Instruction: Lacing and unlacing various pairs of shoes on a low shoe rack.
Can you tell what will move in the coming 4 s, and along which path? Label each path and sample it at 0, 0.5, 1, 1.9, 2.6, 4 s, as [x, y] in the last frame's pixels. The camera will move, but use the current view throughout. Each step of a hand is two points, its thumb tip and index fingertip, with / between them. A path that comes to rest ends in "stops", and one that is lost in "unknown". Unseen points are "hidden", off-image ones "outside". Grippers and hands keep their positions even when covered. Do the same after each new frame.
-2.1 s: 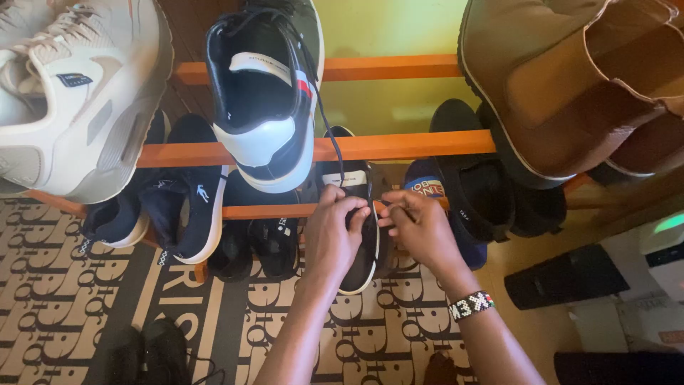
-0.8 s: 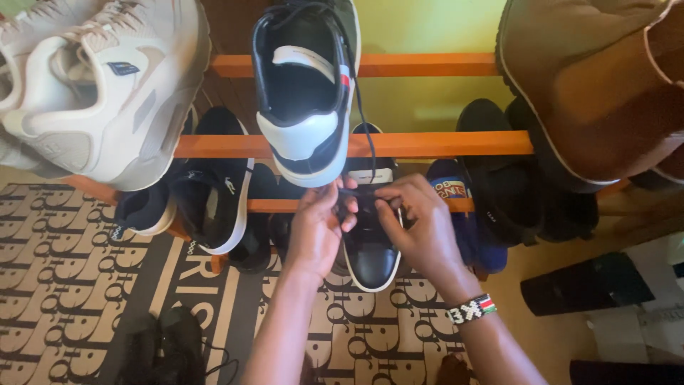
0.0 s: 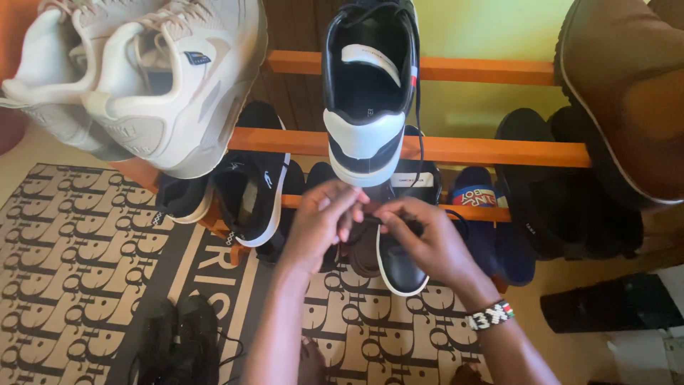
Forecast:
black shoelace: [372, 207] [380, 211] [391, 207] [392, 210] [390, 207] [403, 191]
left hand: [357, 190]/[364, 204] [367, 201]/[376, 202] [387, 215]/[383, 203] [385, 213]/[381, 212] [383, 213]/[375, 205] [392, 191]/[396, 181]
right hand: [386, 221]/[378, 217] [382, 225]/[375, 231] [400, 212]/[396, 203] [400, 217]/[399, 207] [397, 214]/[398, 208] [417, 204]/[416, 197]

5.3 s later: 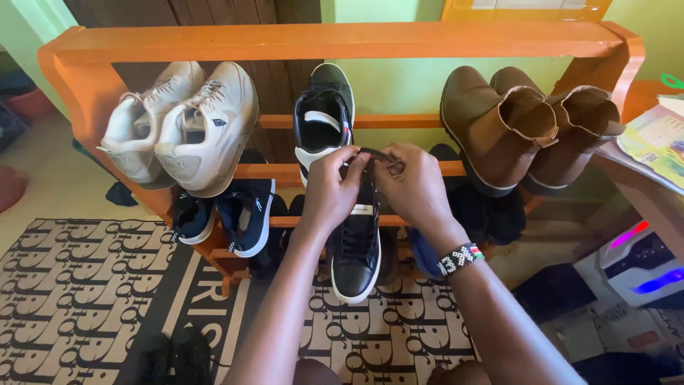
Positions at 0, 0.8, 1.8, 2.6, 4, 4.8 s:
black sneaker with white sole and heel: [356, 237] [354, 244] [373, 239] [359, 252] [367, 226] [370, 221]
black shoelace: [374, 156] [372, 172] [398, 163] [373, 232] [359, 228] [370, 218]
left hand: [368, 156]/[365, 156] [373, 180]/[369, 189] [400, 161]/[397, 173] [336, 200]/[337, 200] [311, 209]/[311, 198] [322, 206]/[319, 202]
right hand: [377, 165]/[383, 161] [382, 150]/[381, 182] [371, 202]/[377, 209] [428, 184]/[413, 198] [391, 190]/[402, 194] [440, 208]/[431, 211]

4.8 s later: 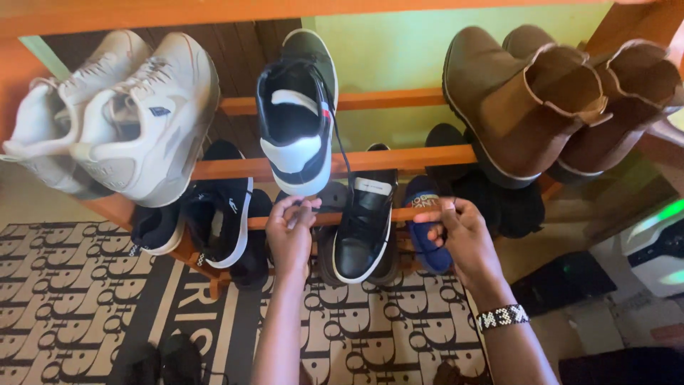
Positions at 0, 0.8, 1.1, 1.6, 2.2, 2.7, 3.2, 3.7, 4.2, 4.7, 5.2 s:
black shoelace: [364, 215] [363, 216] [363, 217] [362, 217] [372, 207] [385, 209] [378, 215] [361, 218] [353, 220] [351, 216] [356, 210]
left hand: [307, 204]/[304, 198] [289, 191]/[275, 174] [246, 186]/[250, 184] [310, 198]/[309, 192] [363, 198]/[362, 194] [379, 207]/[378, 201] [365, 195]/[365, 192] [300, 196]/[298, 182] [284, 188]/[288, 182] [282, 188]/[284, 188] [351, 207]/[356, 207]
right hand: [448, 200]/[436, 203] [452, 198]/[454, 190] [465, 191]/[463, 192] [401, 215]/[400, 213] [393, 213]/[397, 212] [392, 214]/[393, 210] [414, 205]/[411, 203] [404, 215]/[400, 213] [374, 219]/[403, 200] [381, 229]/[400, 203] [351, 225]/[356, 209]

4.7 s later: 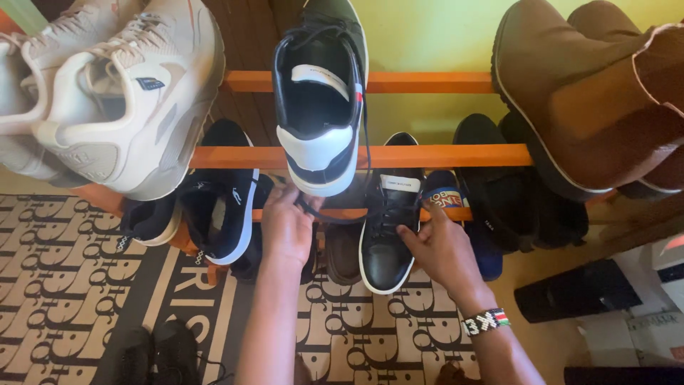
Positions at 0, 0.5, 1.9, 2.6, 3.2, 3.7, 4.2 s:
black shoelace: [369, 216] [378, 212] [384, 200] [397, 208] [407, 208] [392, 213] [394, 210]
left hand: [293, 180]/[295, 180] [371, 208]/[376, 207] [374, 196]/[371, 194] [383, 209]/[375, 199] [385, 224]/[371, 196] [374, 207]/[364, 207] [321, 193]/[314, 187]
right hand: [402, 232]/[424, 203] [372, 230]/[379, 211] [396, 207]/[396, 195] [461, 181]/[452, 183] [484, 205]/[479, 219] [489, 203]/[468, 195] [460, 210]/[453, 204]

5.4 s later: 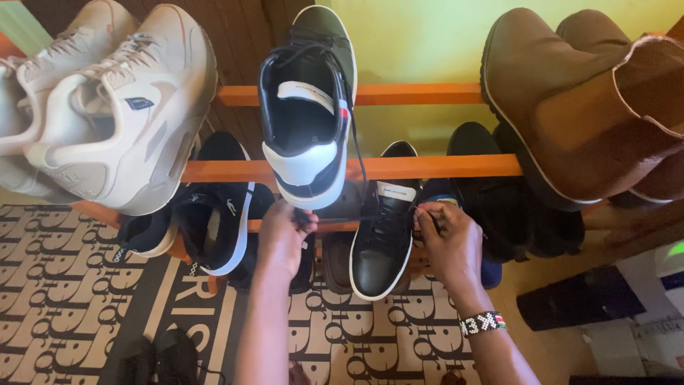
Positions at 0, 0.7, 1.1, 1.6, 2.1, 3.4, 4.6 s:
black shoelace: [387, 220] [389, 221] [387, 222] [394, 217] [397, 213] [398, 209] [404, 207]
left hand: [294, 200]/[302, 203] [292, 192]/[297, 186] [356, 209]/[357, 210] [368, 198]/[367, 200] [379, 197]/[375, 199] [379, 210]/[376, 193] [416, 247]/[367, 184]
right hand: [421, 213]/[422, 210] [418, 213]/[421, 212] [415, 214]/[419, 212] [416, 215]/[420, 212] [413, 207]/[420, 204] [409, 193]/[412, 190] [458, 187]/[452, 186]

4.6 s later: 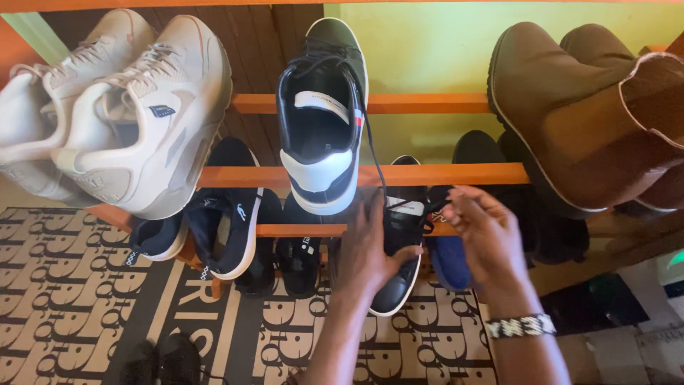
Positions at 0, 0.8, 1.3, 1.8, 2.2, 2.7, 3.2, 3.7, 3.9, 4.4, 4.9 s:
black sneaker with white sole and heel: [398, 237] [405, 232] [400, 243] [381, 263] [363, 295] [266, 262] [264, 165] [279, 115] [292, 114] [284, 106] [216, 154]
black sneaker with white sole and heel: [323, 117] [323, 117] [323, 117] [323, 117] [323, 117] [323, 117] [327, 116] [338, 107] [351, 110] [340, 94] [297, 160]
black shoelace: [411, 214] [454, 221] [398, 249] [374, 268] [350, 271] [249, 221] [250, 108] [271, 62] [290, 64] [277, 52] [203, 111]
left hand: [423, 254]/[375, 191] [413, 261]/[383, 198] [402, 278]/[385, 214] [360, 294]/[362, 220] [350, 325]/[296, 292] [280, 316]/[192, 244] [229, 166]/[222, 131] [251, 99]/[246, 83] [266, 100]/[263, 94] [257, 94]/[226, 57] [98, 370]/[124, 338]
right hand: [464, 195]/[459, 194] [512, 190]/[507, 191] [470, 220]/[466, 220] [458, 254]/[462, 234] [438, 321]/[440, 304] [336, 340]/[341, 336] [322, 204]/[329, 129] [330, 172]/[334, 146] [331, 169]/[336, 142] [300, 177]/[319, 120] outside

